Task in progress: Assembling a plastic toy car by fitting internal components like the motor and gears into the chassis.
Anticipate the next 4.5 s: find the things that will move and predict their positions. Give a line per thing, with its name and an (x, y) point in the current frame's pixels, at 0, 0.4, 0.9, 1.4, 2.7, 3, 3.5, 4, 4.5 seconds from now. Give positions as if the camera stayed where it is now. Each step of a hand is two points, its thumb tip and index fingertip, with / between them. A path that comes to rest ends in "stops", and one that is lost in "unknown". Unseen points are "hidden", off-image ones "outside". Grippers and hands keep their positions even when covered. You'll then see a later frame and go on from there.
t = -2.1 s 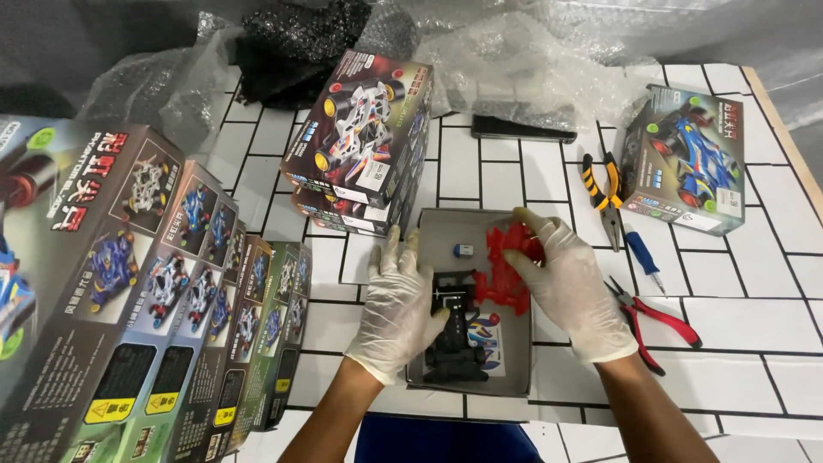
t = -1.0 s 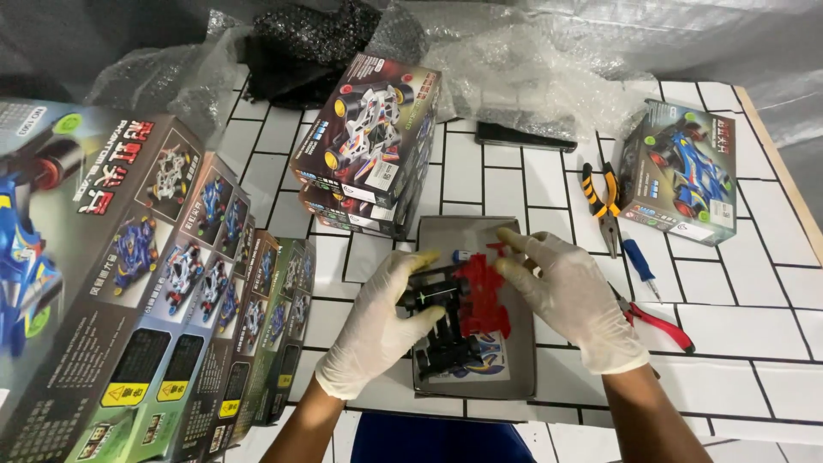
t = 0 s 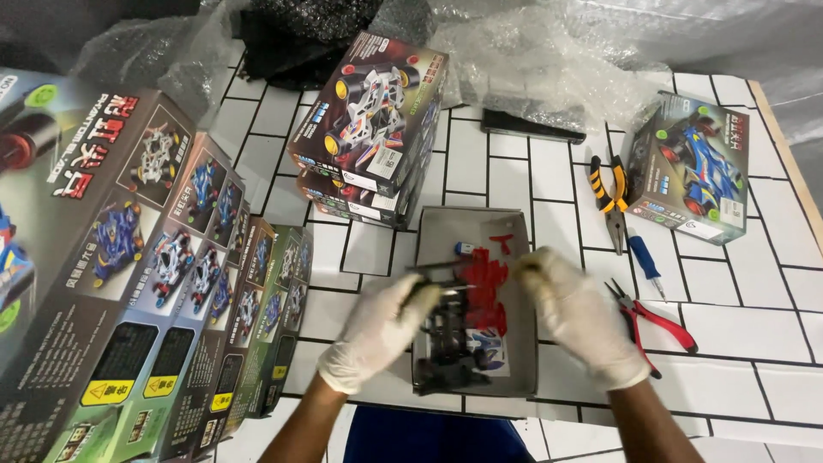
black toy car chassis: (447, 327) (470, 307) (478, 307) (479, 311) (481, 317) (478, 315) (476, 313) (476, 309) (474, 304)
left hand: (449, 303)/(444, 302) (455, 283)/(461, 272) (467, 285)/(472, 279) (475, 289)/(480, 270) (493, 308)/(495, 292) (488, 312)/(485, 293) (481, 307)/(476, 302) (482, 305)/(482, 304) (475, 300)/(470, 286)
right hand: (514, 285)/(507, 277) (535, 278)/(511, 284) (489, 301)/(486, 287) (488, 302)/(481, 292) (500, 303)/(490, 303) (498, 304)/(491, 298) (503, 302)/(511, 289) (491, 299)/(505, 297) (498, 290)/(485, 287)

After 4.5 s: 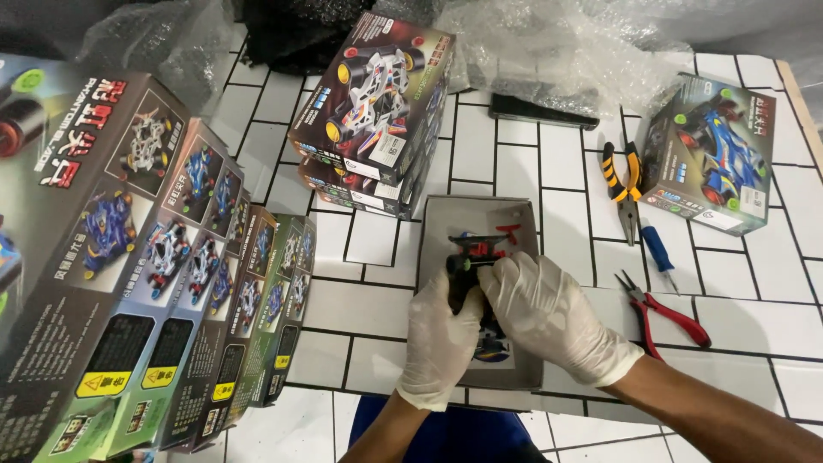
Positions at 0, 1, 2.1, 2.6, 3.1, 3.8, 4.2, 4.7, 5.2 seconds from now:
black toy car chassis: (478, 289) (484, 290) (479, 296) (460, 290) (493, 305) (513, 283) (511, 288) (511, 281) (525, 271)
black wheel with metal axle: (457, 266) (463, 268) (457, 273) (429, 259) (460, 289) (440, 274) hidden hidden hidden
left hand: (480, 285)/(475, 271) (486, 291)/(479, 259) (482, 293)/(483, 266) (452, 284)/(449, 266) (486, 302)/(485, 264) (453, 274)/(469, 256) (433, 301)/(465, 262) (464, 258)/(485, 255) (442, 288)/(470, 253)
right hand: (504, 275)/(490, 272) (496, 281)/(498, 277) (493, 279)/(493, 270) (510, 277)/(499, 244) (497, 277)/(485, 278) (507, 244)/(503, 258) (496, 247)/(483, 240) (494, 243)/(489, 235) (506, 238)/(497, 237)

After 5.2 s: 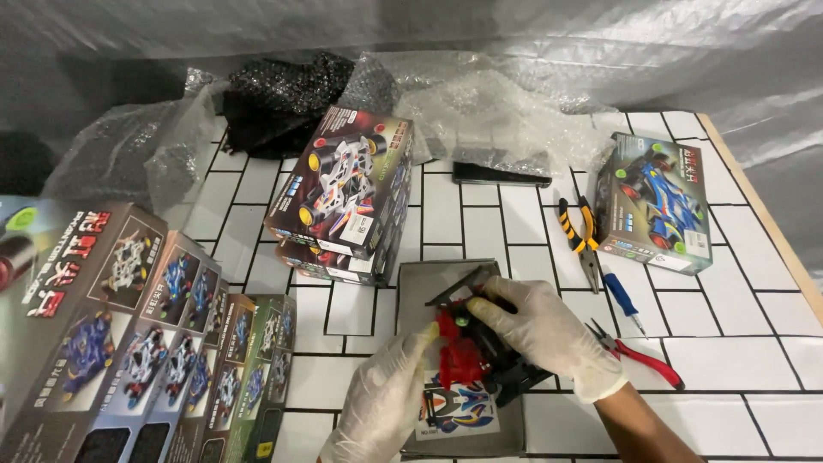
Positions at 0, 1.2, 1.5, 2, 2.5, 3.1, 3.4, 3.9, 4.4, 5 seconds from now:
black toy car chassis: (491, 337) (461, 336) (445, 321) (464, 319) (434, 336) (451, 336) (427, 325) (474, 311) (472, 308) (441, 315)
black wheel with metal axle: hidden (422, 377) (409, 381) hidden hidden hidden hidden (413, 382) (414, 355) (417, 382)
left hand: (415, 360)/(437, 325) (453, 376)/(450, 347) (445, 366)/(443, 354) (461, 380)/(452, 340) (455, 382)/(468, 360) (454, 378)/(447, 370) (443, 368)/(444, 356) (438, 378)/(428, 381) (428, 363)/(447, 362) (441, 368)/(447, 337)
right hand: (469, 307)/(463, 305) (470, 312)/(452, 311) (485, 332)/(466, 319) (488, 349)/(487, 351) (466, 361)/(460, 359) (512, 365)/(523, 365) (519, 345)/(510, 348) (498, 350)/(514, 364) (500, 350)/(499, 353) (493, 344)/(482, 330)

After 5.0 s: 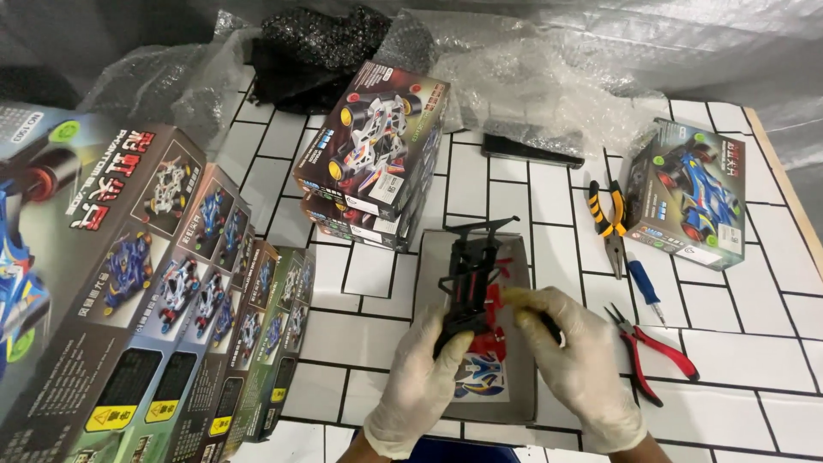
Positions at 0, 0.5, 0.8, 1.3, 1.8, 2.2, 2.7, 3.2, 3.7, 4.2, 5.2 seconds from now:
black toy car chassis: (471, 280) (489, 288) (491, 288) (499, 291) (487, 280) (474, 276) (463, 263) (475, 267) (468, 267) (462, 293) (456, 319)
black wheel with metal axle: hidden hidden hidden hidden hidden (487, 319) (513, 327) (513, 328) (513, 328) (526, 319) (516, 302)
left hand: (467, 332)/(474, 303) (470, 350)/(475, 306) (470, 349)/(476, 318) (480, 346)/(488, 320) (471, 334)/(476, 307) (462, 324)/(461, 331) (448, 317)/(459, 301) (460, 326)/(466, 311) (455, 325)/(462, 312) (425, 336)/(438, 326) (462, 331)/(452, 323)
right hand: (517, 315)/(508, 301) (479, 343)/(480, 323) (479, 341)/(480, 325) (486, 344)/(491, 326) (478, 329)/(481, 306) (480, 323)/(484, 308) (500, 329)/(489, 305) (476, 310)/(479, 305) (490, 315)/(492, 307) (512, 308)/(505, 294) (519, 308)/(506, 287)

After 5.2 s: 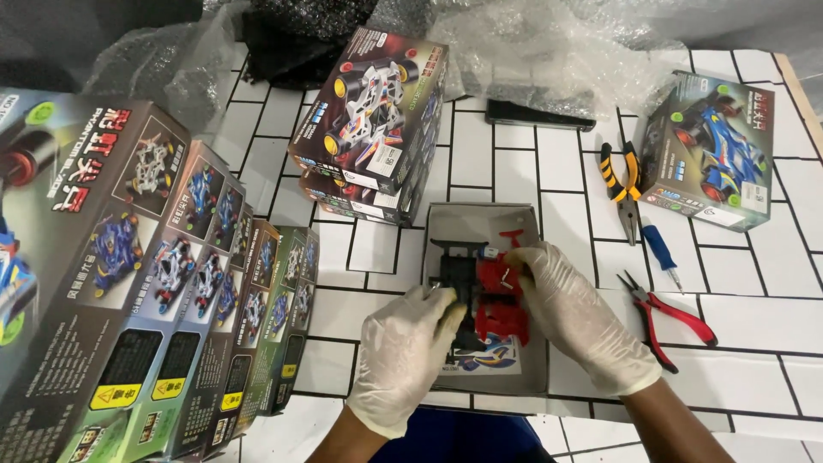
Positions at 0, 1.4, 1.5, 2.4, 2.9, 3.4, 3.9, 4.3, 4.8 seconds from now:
black toy car chassis: (458, 293) (456, 260) stops
black wheel with metal axle: hidden (448, 293) (450, 292) (463, 291) (450, 291) (453, 298) (472, 302) (453, 300) (452, 299)
black wheel with metal axle: (519, 274) (508, 286) (509, 286) (516, 286) (508, 284) (512, 290) (487, 282) (494, 286) (502, 284)
left hand: (463, 305)/(453, 297) (482, 289)/(475, 287) (483, 289)/(476, 288) (493, 286)/(490, 283) (481, 283)/(472, 291) (471, 284)/(467, 283) (503, 296)/(488, 292) (470, 286)/(472, 277) (483, 289)/(474, 287)
right hand: (523, 280)/(508, 259) (486, 289)/(487, 272) (488, 290)/(490, 273) (504, 285)/(504, 271) (502, 286)/(489, 269) (494, 283)/(485, 275) (505, 299)/(490, 241) (487, 296)/(484, 269) (495, 291)/(490, 268)

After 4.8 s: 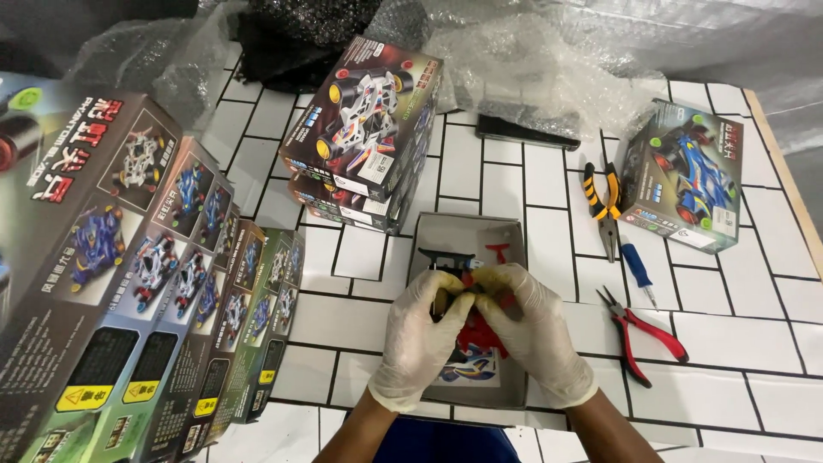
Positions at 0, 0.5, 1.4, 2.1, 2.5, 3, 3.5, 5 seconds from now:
black wheel with metal axle: (440, 306) (439, 304) (448, 306) (440, 310) (435, 312) (428, 310) (449, 318) (418, 314)
black wheel with metal axle: (489, 293) (488, 292) (495, 297) (465, 308) (484, 293) (479, 303) hidden (484, 300)
left hand: (470, 297)/(462, 295) (470, 294)/(461, 295) (478, 299)/(469, 301) (439, 284)/(451, 250) (466, 297)/(455, 259) (454, 302)/(462, 293) (473, 315)/(448, 311) (449, 299)/(448, 297)
right hand: (482, 299)/(478, 277) (476, 295)/(478, 279) (491, 295)/(482, 280) (451, 327)/(461, 287) (471, 306)/(488, 292) (467, 307)/(458, 286) (474, 313)/(457, 293) (462, 297)/(459, 278)

